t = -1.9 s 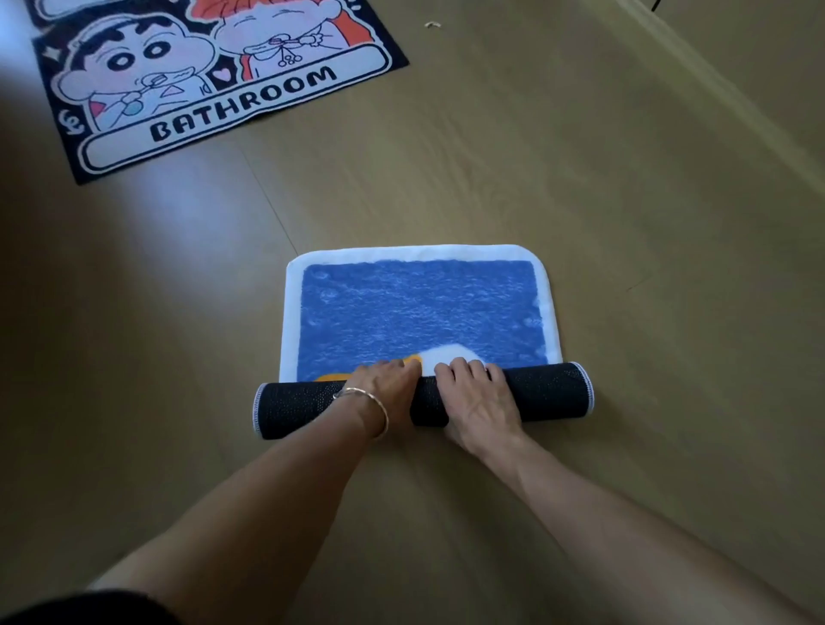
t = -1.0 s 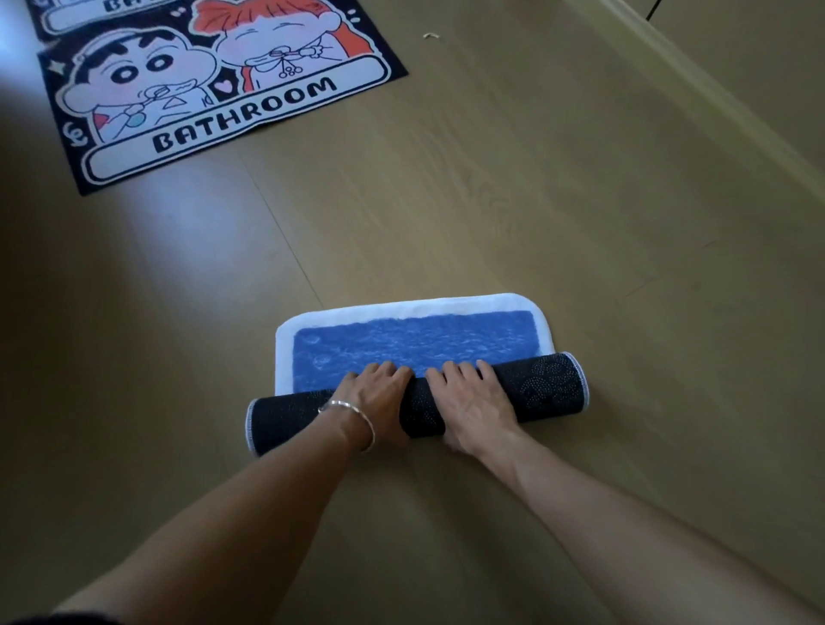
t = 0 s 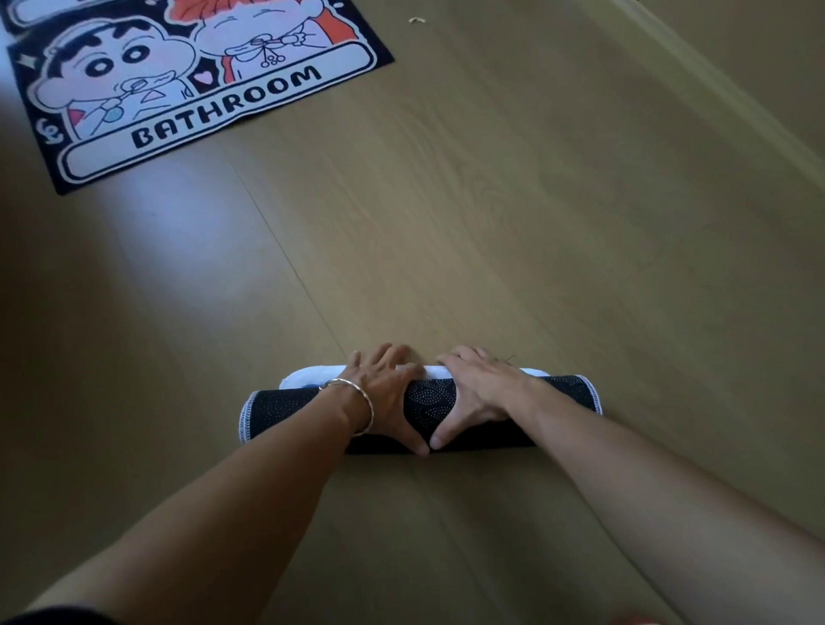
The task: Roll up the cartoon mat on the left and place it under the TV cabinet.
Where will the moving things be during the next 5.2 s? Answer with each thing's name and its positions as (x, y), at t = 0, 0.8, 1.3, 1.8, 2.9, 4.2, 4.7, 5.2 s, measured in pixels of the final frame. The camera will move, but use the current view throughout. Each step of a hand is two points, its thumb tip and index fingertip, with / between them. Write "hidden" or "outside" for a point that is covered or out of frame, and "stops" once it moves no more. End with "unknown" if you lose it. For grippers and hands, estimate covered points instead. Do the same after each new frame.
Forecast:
blue cartoon mat with white border and black backing: (423, 410) (425, 414) (424, 445) (474, 336) hidden hidden hidden hidden
left hand: (427, 454)/(423, 371) (434, 440)/(404, 378) (424, 465)/(417, 399) (482, 378)/(485, 243) unknown
right hand: (433, 444)/(437, 360) (426, 436)/(448, 381) (417, 470)/(445, 413) (513, 368)/(538, 275) unknown

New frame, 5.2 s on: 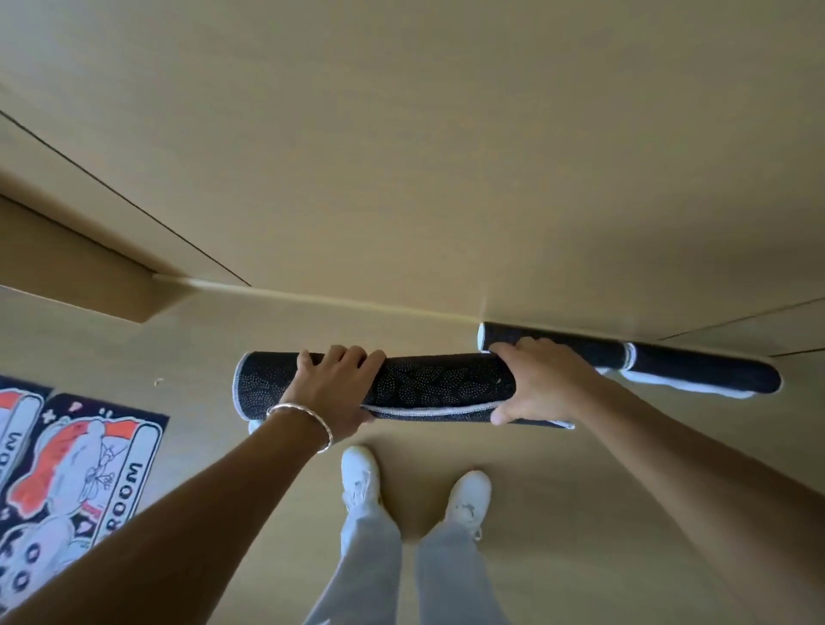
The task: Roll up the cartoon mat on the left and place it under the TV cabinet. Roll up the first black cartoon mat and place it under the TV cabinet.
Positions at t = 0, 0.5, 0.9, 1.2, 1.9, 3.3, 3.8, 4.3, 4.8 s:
blue cartoon mat with white border and black backing: (412, 387) (399, 365) (403, 350) (410, 330) (414, 331) (387, 324) stops
left hand: (378, 407)/(379, 351) (378, 374)/(380, 343) (384, 361)/(385, 336) (383, 342)/(385, 319) (390, 344)/(396, 321) unknown
right hand: (486, 417)/(489, 356) (439, 382)/(447, 350) (438, 366)/(443, 340) (443, 353)/(448, 328) (440, 360)/(452, 326) unknown

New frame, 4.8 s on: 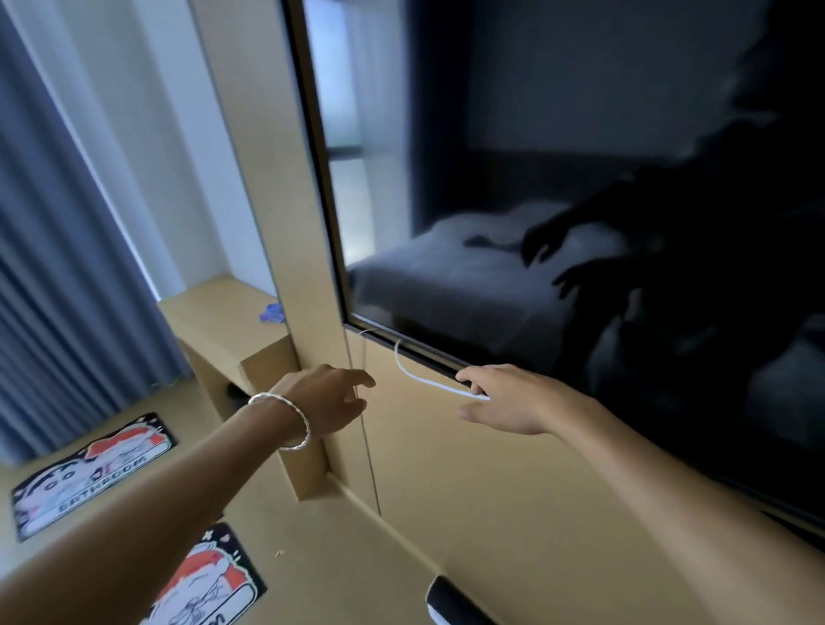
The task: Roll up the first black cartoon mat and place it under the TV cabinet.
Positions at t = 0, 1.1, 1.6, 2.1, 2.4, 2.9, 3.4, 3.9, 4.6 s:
black cartoon BATHROOM mat: (206, 584) (206, 584) (206, 584) (206, 584) (206, 584) (206, 584) (206, 584) (193, 615) (251, 606)
left hand: (367, 392)/(381, 375) outside outside outside outside outside outside outside outside
right hand: (455, 407)/(453, 372) outside outside outside outside/(0, 598) outside outside outside outside

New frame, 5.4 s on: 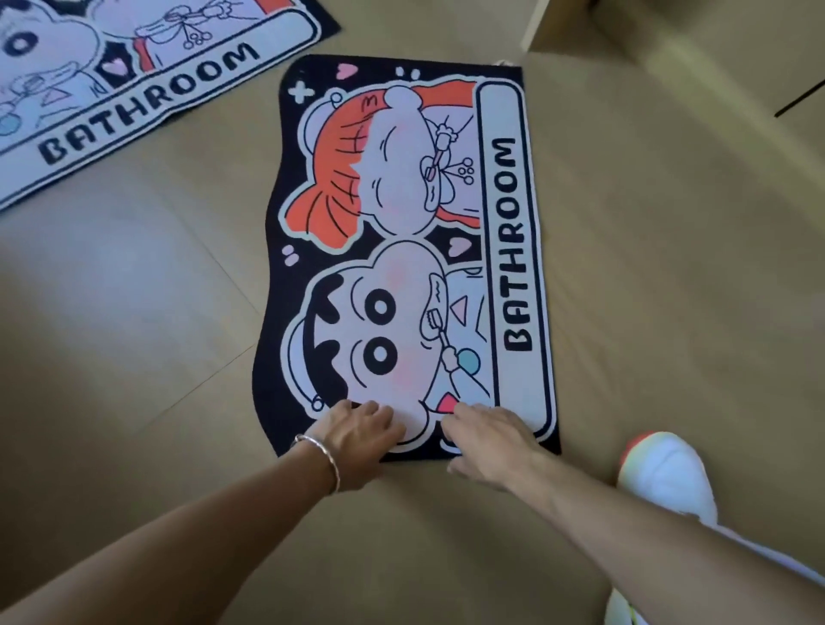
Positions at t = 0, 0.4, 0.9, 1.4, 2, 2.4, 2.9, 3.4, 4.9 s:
black cartoon BATHROOM mat: (410, 258) (410, 251) (409, 248) (409, 245) (407, 237) (405, 231) (397, 254) (394, 250) (376, 274)
left hand: (394, 453)/(399, 423) (366, 405)/(386, 393) (353, 430)/(361, 430) (373, 396)/(381, 392) (359, 409)/(363, 404) (346, 385)/(373, 363) (363, 407)/(391, 369) (349, 397)/(373, 370) (390, 394)/(401, 372)
right hand: (448, 449)/(449, 427) (439, 418)/(445, 415) (478, 461)/(460, 435) (460, 395)/(449, 390) (478, 415)/(467, 400) (466, 397)/(463, 376) (478, 375)/(450, 364) (479, 410)/(468, 382) (452, 385)/(441, 356)

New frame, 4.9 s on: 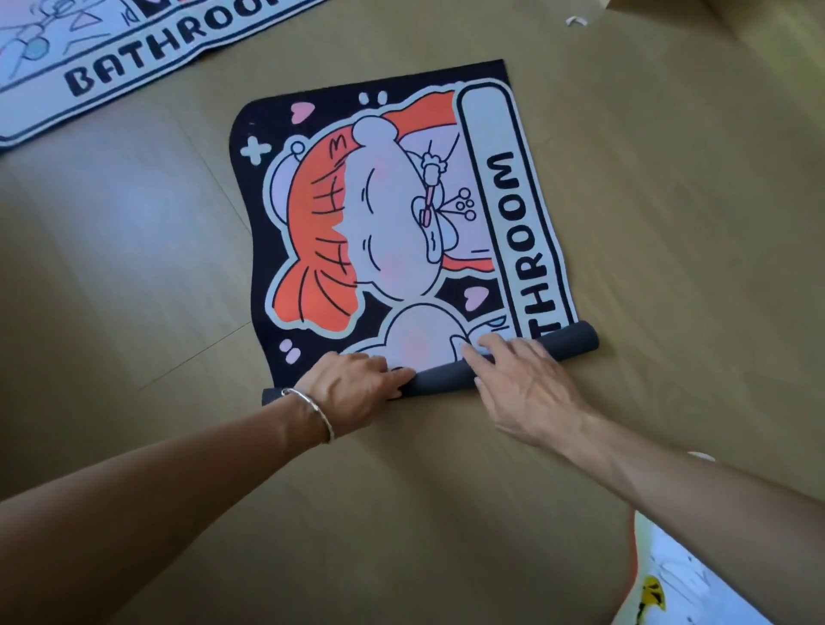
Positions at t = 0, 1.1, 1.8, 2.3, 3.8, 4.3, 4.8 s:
black cartoon BATHROOM mat: (405, 247) (398, 218) (392, 196) (310, 310) (310, 304) (298, 273) (294, 272)
left hand: (407, 378)/(421, 356) (412, 346)/(393, 287) (393, 291)/(388, 240) (324, 419)/(305, 373) (343, 363)/(298, 305) (292, 367)/(288, 315) (278, 306)/(287, 276)
right hand: (475, 377)/(466, 343) (411, 343)/(418, 289) (465, 300)/(416, 245) (382, 370)/(330, 354) (332, 370)/(309, 302) (337, 298)/(297, 249) (348, 314)/(305, 274)

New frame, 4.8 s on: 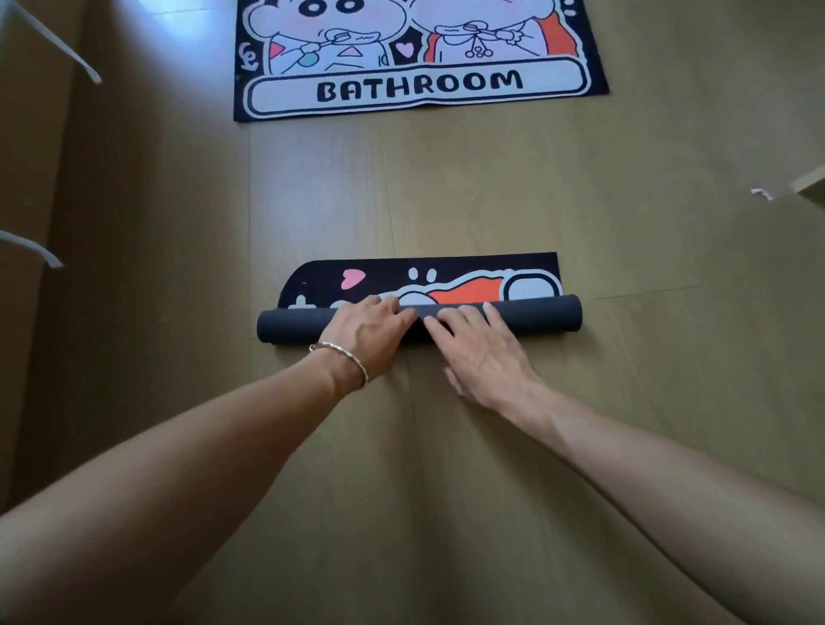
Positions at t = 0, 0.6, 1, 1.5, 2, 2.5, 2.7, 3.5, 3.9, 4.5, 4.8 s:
black cartoon BATHROOM mat: (420, 304) (422, 346) (433, 434) (422, 414) (422, 402) (423, 412) (426, 417) (437, 383) (461, 295) (448, 271) (522, 269)
left hand: (395, 326)/(412, 305) (408, 383)/(408, 347) (426, 477)/(428, 430) (406, 415)/(407, 370) (400, 405)/(414, 373) (400, 423)/(405, 378) (402, 432)/(406, 390) (408, 407)/(413, 351) (447, 320)/(430, 278) (456, 237)/(442, 247) (495, 180)/(526, 226)
right hand: (447, 360)/(428, 310) (470, 366)/(441, 337) (481, 462)/(446, 427) (423, 461)/(425, 374) (424, 401)/(423, 356) (427, 427)/(427, 384) (440, 440)/(436, 388) (484, 390)/(481, 356) (506, 289)/(493, 233) (455, 230)/(460, 236) (494, 237)/(527, 230)

